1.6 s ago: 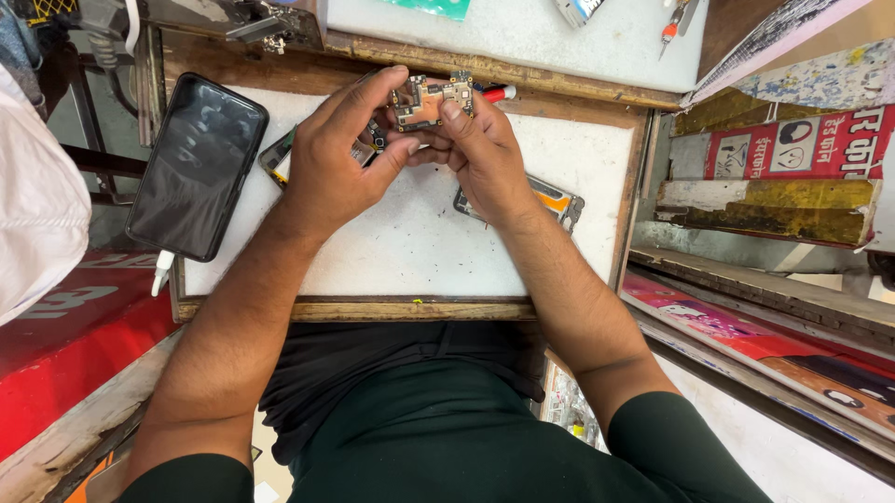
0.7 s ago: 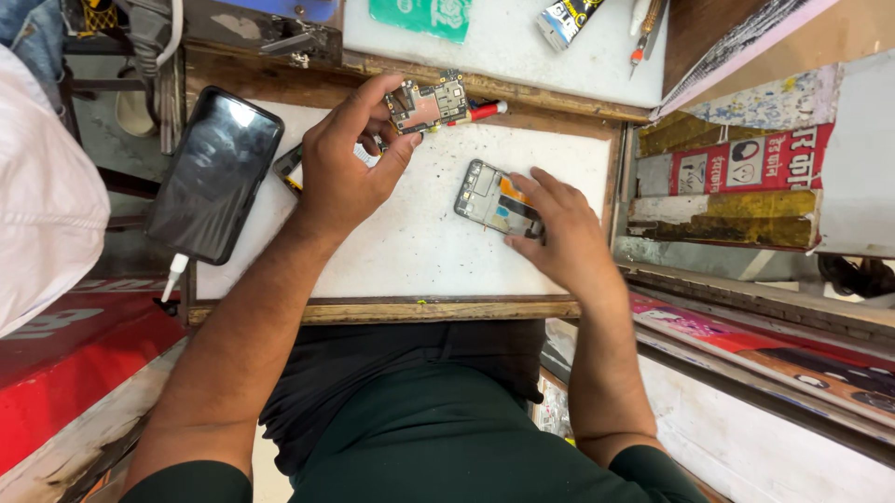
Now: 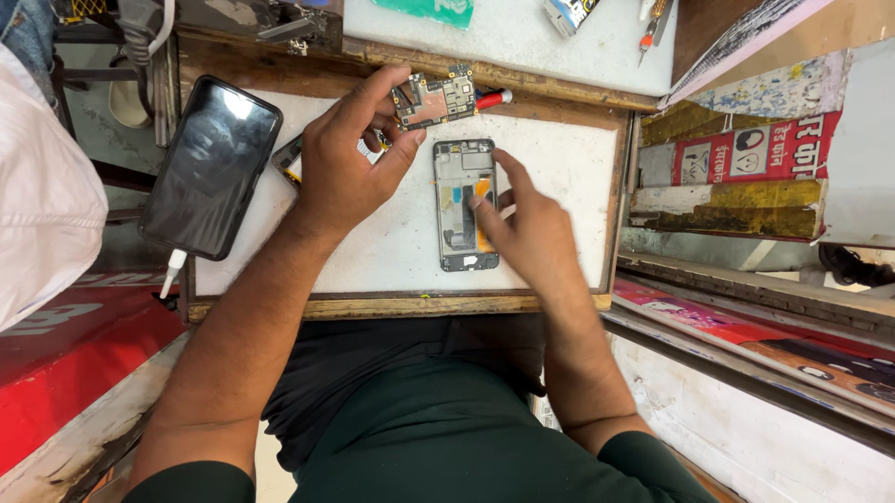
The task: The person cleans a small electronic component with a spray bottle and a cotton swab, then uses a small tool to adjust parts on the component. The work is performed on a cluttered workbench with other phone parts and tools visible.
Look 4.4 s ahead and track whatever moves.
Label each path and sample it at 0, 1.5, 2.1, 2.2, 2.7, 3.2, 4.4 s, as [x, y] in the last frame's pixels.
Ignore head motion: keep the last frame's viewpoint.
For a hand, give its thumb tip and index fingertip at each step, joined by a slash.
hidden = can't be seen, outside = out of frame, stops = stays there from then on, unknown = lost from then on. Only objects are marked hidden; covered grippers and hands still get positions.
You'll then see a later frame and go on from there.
small phone circuit board: [434, 99] [461, 139] [532, 86] [534, 85] [517, 94] [492, 109] hidden
phone frame with orange flex cable: [466, 204] [481, 213] stops
left hand: [420, 135]/[403, 70] [464, 166]/[474, 111] [495, 26]/outside [490, 37]/[494, 1] [447, 61]/[449, 0] [454, 112]/[459, 70] [672, 9]/outside
right hand: [477, 210]/[502, 161] [488, 143]/[452, 86] [583, 78]/[545, 35] [584, 75]/[551, 33] [570, 80]/[523, 39] [543, 89]/[493, 56] [563, 51]/[510, 32]

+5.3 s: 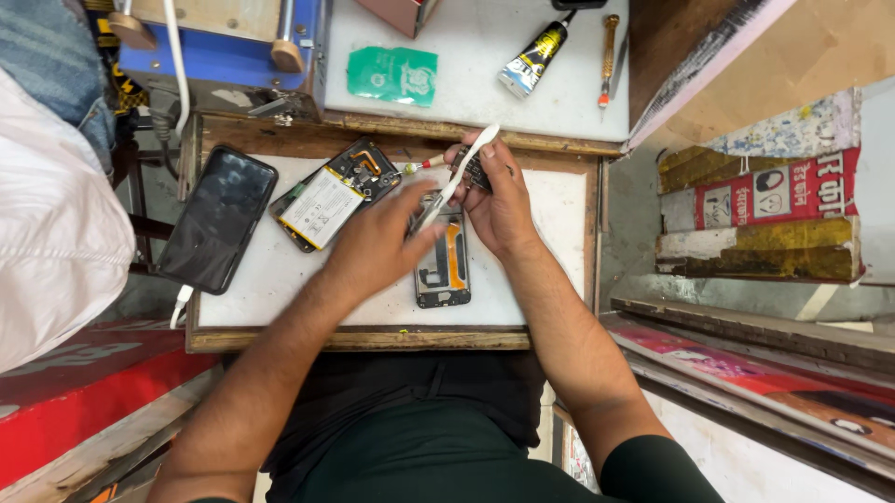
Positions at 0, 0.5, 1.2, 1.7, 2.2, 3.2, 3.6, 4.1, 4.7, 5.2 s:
small phone circuit board: [475, 169] [472, 166] [466, 171] [469, 169] [469, 166] [451, 182] [442, 196] [455, 197] [505, 162] [467, 177]
white toothbrush: [454, 182] [448, 183] [444, 187] [449, 183] [447, 183] [429, 197] [413, 206] [428, 199] [447, 196] hidden
clear spray bottle: hidden hidden hidden hidden hidden [328, 210] [323, 239] [352, 251] [395, 259] [439, 249]
right hand: [490, 144]/[468, 136] [481, 133]/[457, 129] [476, 144]/[452, 141] [475, 135]/[450, 130] [475, 127]/[449, 123] [450, 154]/[429, 148] [449, 166]/[427, 155] [458, 165]/[429, 162] [529, 150]/[505, 111] [497, 163]/[451, 129]

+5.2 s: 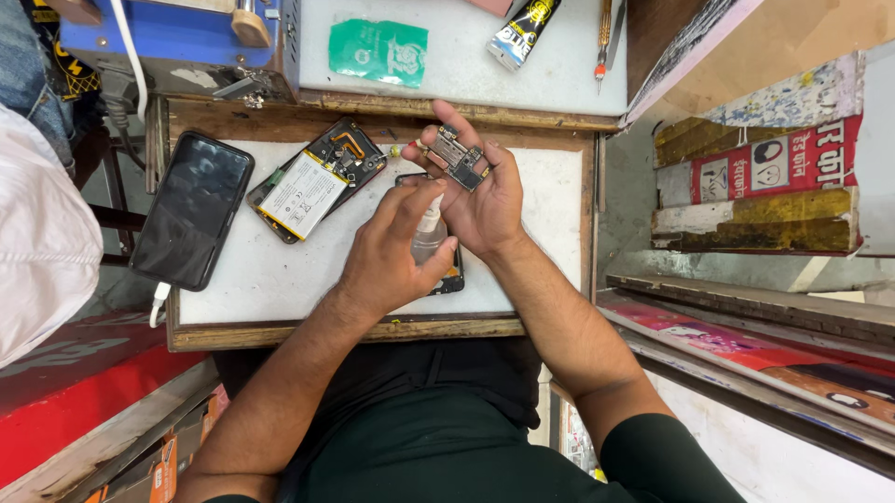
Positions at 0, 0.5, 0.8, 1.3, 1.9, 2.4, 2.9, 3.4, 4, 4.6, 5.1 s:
small phone circuit board: [456, 158] [452, 163] [451, 165] [461, 169] [507, 156] [501, 158] [491, 172] [489, 174] [492, 173] [486, 171] [479, 178]
white toothbrush: hidden hidden hidden hidden [423, 219] [387, 180] [441, 201] [469, 229] [434, 201] [453, 206] [447, 220]
clear spray bottle: [429, 235] [435, 237] [435, 238] [423, 218] [349, 15] stops
left hand: [452, 242]/[437, 179] [453, 234]/[446, 183] [454, 235]/[448, 189] [454, 203]/[432, 158] [413, 103]/[391, 56] [384, 210]/[378, 184] [447, 233]/[434, 228] [454, 231]/[441, 230] [443, 235]/[433, 228] [452, 234]/[439, 229] [445, 235]/[430, 232]
right hand: [488, 143]/[438, 107] [479, 147]/[425, 112] [479, 148]/[434, 107] [494, 139]/[451, 115] [553, 115]/[504, 107] [539, 120]/[507, 92] [538, 125]/[491, 104] [550, 132]/[488, 105] [560, 129]/[497, 102] [548, 132]/[485, 108] [538, 131]/[470, 115]

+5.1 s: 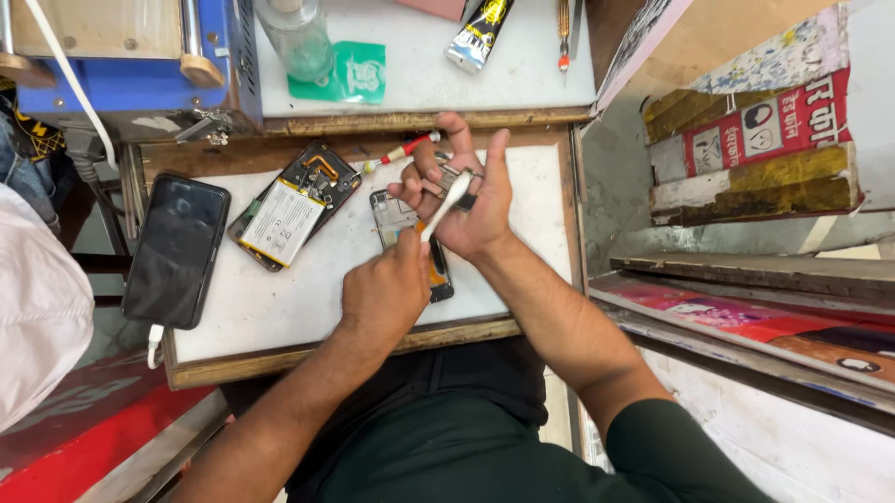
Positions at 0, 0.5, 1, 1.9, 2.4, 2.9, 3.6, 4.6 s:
white toothbrush: [428, 231] [436, 228] [429, 222] [444, 236] [438, 239] [416, 219] [430, 230] [499, 486]
left hand: [431, 244]/[415, 243] [433, 248]/[418, 240] [432, 244]/[417, 238] [429, 248]/[414, 241] [426, 249]/[412, 251] [429, 247]/[415, 251] [432, 254]/[419, 256] outside
right hand: [507, 131]/[437, 123] [514, 124]/[447, 117] [505, 127]/[437, 123] [515, 126]/[459, 114] [514, 132]/[456, 117] [512, 133]/[450, 128] [511, 127]/[448, 122] [513, 123]/[454, 119]

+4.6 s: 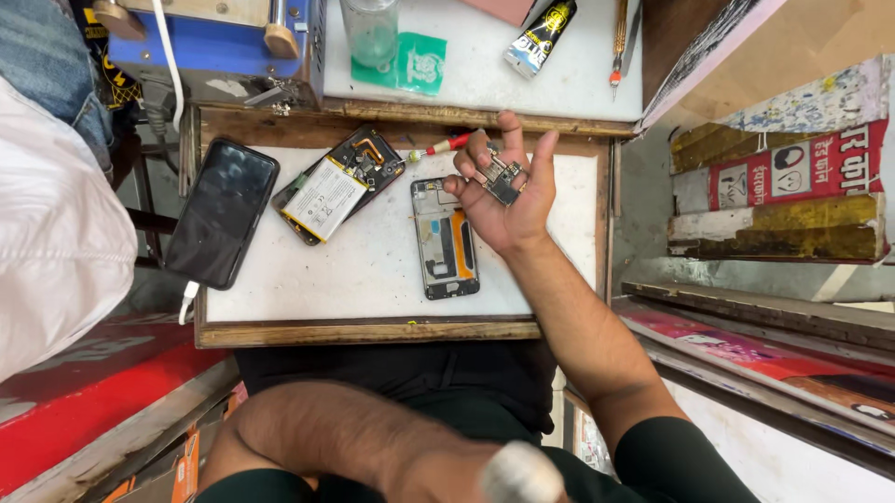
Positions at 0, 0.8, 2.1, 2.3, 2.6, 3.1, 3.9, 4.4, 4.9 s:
white toothbrush: [517, 475] [461, 199] [481, 216] [476, 205] [480, 204] [471, 209] [476, 214] [462, 213] [462, 213]
left hand: outside [456, 238]/[467, 199] [465, 259]/[490, 202] [466, 257]/[489, 202] [466, 254]/[493, 202] [464, 256]/[492, 212] [465, 248]/[487, 200] [454, 245]/[475, 196] [452, 241]/[481, 195]
right hand: [559, 130]/[503, 119] [561, 134]/[505, 122] [564, 133]/[504, 119] [561, 135]/[499, 123] [565, 134]/[505, 122] [573, 131]/[517, 117] [568, 131]/[514, 119] [518, 138]/[511, 89] [558, 128]/[502, 129]

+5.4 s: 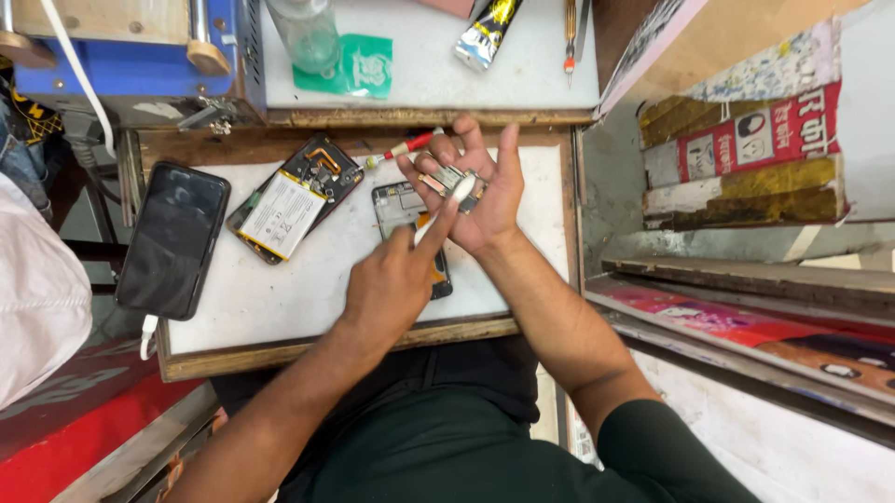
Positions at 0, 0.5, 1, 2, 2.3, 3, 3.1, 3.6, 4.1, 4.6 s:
small phone circuit board: [456, 187] [454, 188] [467, 184] [460, 180] [461, 178] [456, 184] [459, 184] [453, 185] [445, 177] [447, 171]
white toothbrush: [435, 224] [430, 213] [430, 233] [444, 240] [423, 219] [437, 211] [439, 210] [431, 213] [401, 194] [416, 163]
left hand: [419, 255]/[449, 201] [424, 257]/[450, 199] [422, 259]/[452, 205] [421, 252]/[448, 206] [421, 250]/[448, 207] [429, 249]/[453, 190] [430, 246]/[455, 188] [423, 252]/[448, 192] [429, 225]/[407, 179] [455, 202]/[411, 138]
right hand: [517, 122]/[459, 131] [516, 123]/[457, 135] [531, 122]/[472, 132] [531, 126]/[474, 128] [532, 127]/[475, 128] [522, 127]/[458, 130] [522, 127]/[460, 129] [517, 126]/[452, 131] [488, 133]/[465, 103] [462, 163]/[452, 88]

